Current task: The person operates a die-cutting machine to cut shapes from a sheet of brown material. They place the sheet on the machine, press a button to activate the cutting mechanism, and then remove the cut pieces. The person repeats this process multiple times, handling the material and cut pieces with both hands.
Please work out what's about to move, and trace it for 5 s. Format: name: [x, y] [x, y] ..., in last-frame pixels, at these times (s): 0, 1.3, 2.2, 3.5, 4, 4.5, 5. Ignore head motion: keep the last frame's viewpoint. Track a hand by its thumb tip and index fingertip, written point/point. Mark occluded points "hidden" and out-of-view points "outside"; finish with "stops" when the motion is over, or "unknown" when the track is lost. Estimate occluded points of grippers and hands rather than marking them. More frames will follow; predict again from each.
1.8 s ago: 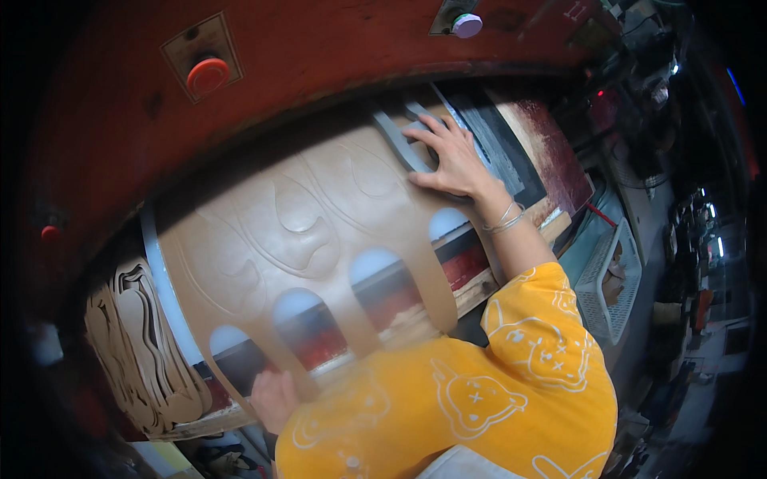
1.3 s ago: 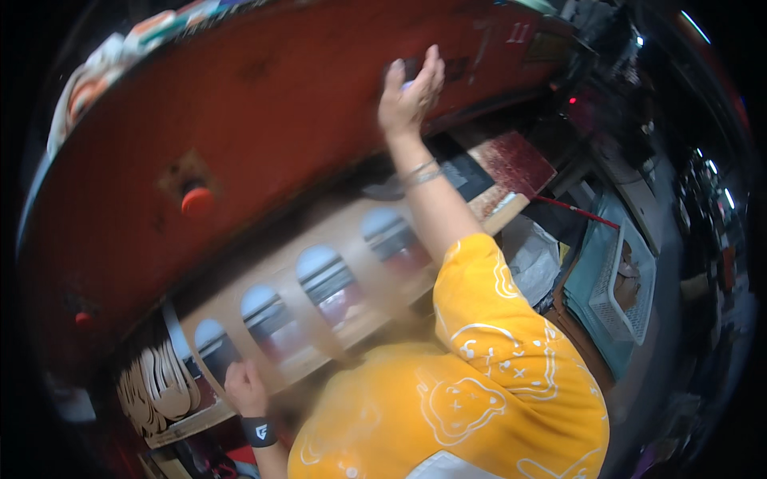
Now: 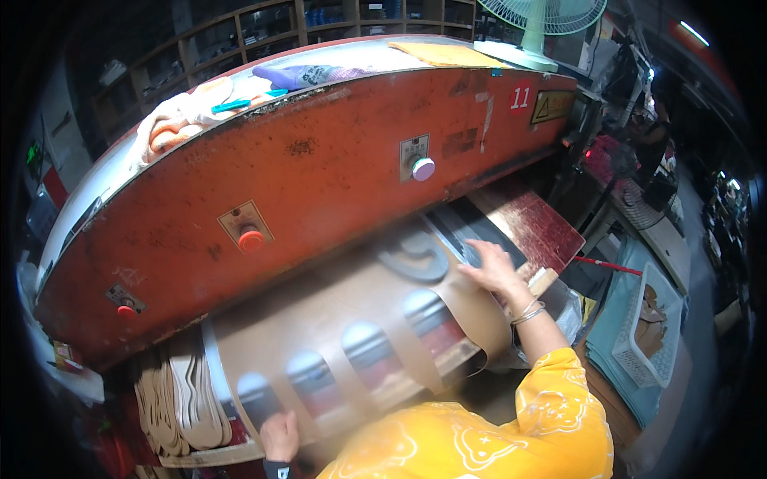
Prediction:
large brown material sheet: [342, 321] [390, 357] [407, 369] [371, 382] [359, 392] [359, 385] [338, 333]
bunch of brown cut insoles: hidden hidden [378, 275] [325, 386] [237, 347] [295, 417] [146, 329]
left hand: [292, 415]/[290, 424] [229, 454]/[220, 446] [358, 261]/[353, 255] [355, 421]/[357, 392] [168, 319]/[171, 295] [312, 462]/[314, 444] [74, 269]/[69, 224]
right hand: [459, 272]/[468, 246] [534, 354]/[534, 358] [512, 351]/[509, 356] [410, 418]/[424, 420] [418, 411]/[429, 403] [340, 438]/[356, 445] [370, 438]/[347, 415]

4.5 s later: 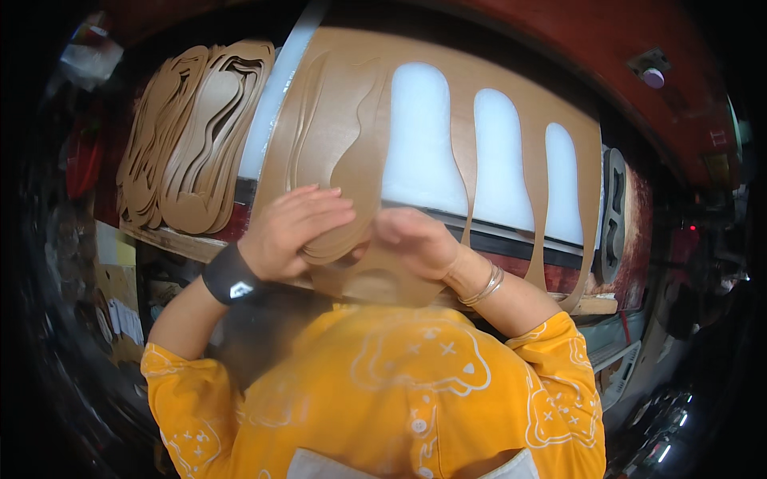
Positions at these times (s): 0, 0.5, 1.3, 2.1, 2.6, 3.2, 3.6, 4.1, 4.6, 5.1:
large brown material sheet: [437, 180] [456, 121] stops
bunch of brown cut insoles: [342, 162] hidden [505, 161] [603, 150] [593, 152] [626, 208] [591, 141] [589, 197] [249, 10] [224, 106]
bunch of brown inner offcuts: hidden hidden hidden hidden hidden [692, 308] [648, 367] [653, 410] hidden hidden
right hand: [384, 223]/[390, 245] [421, 249]/[415, 201] [563, 204]/[561, 190] [640, 196]/[619, 156] [628, 211]/[591, 176] [650, 266]/[647, 231] [649, 358]/[651, 335] [670, 266]/[669, 219] [584, 157]/[561, 116] [587, 181]/[585, 160]

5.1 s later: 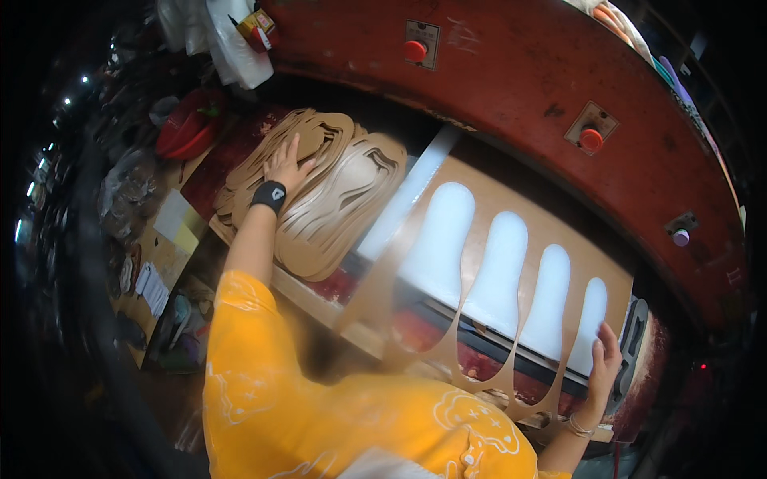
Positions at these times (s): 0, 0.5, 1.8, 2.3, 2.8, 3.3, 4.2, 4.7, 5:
grey metal sole-shaped cutting die: [632, 350] [632, 350] [633, 353] [509, 240] [493, 226] [492, 233] [486, 253] stops
large brown material sheet: [509, 275] [506, 282] [517, 279] [515, 274] [515, 274] [515, 274] [489, 288] [492, 302] [492, 302]
bunch of brown cut insoles: [336, 204] [310, 226] stops
left hand: [311, 161]/[296, 139] [391, 275]/[386, 232] [414, 263]/[425, 237] [425, 267]/[433, 240] [431, 270]/[437, 239] [423, 265]/[432, 235] [413, 313]/[418, 294] [407, 287]/[409, 261] [408, 282]/[409, 255]
right hand: [596, 346]/[601, 328] [607, 381]/[619, 368] [629, 361]/[641, 341] [506, 283]/[515, 242] [476, 257]/[486, 222] [510, 315]/[539, 275] [687, 294]/[708, 309] [494, 361]/[507, 350] [494, 364]/[507, 353]

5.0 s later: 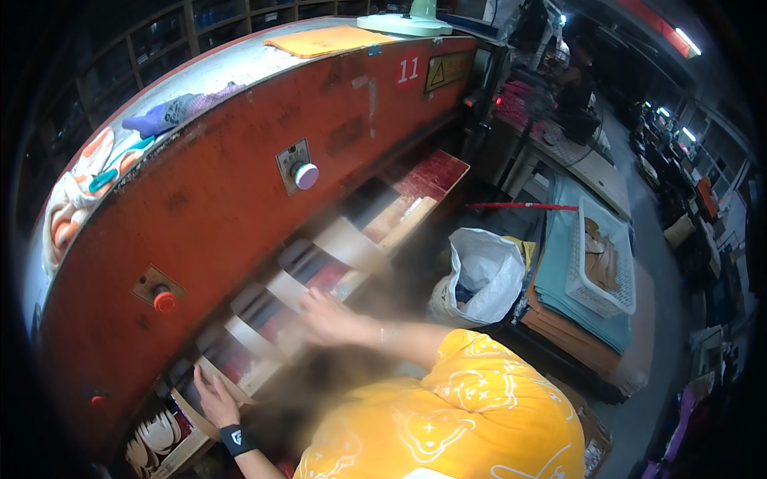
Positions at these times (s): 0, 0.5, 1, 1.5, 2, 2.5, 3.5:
grey metal sole-shaped cutting die: [224, 304] [224, 304] [203, 308] [251, 269] [276, 272] [268, 274] [252, 279]
left hand: [214, 378]/[195, 366] [250, 394]/[217, 377] [260, 405]/[224, 380] [266, 407]/[230, 382] [254, 404]/[235, 384] [244, 398]/[223, 382] [251, 408]/[232, 385]
right hand: [307, 338]/[303, 322] [294, 320]/[291, 304] [230, 322]/[201, 301] [280, 294]/[252, 274] [291, 136]/[323, 98] [350, 324]/[343, 309] [263, 302]/[238, 260]

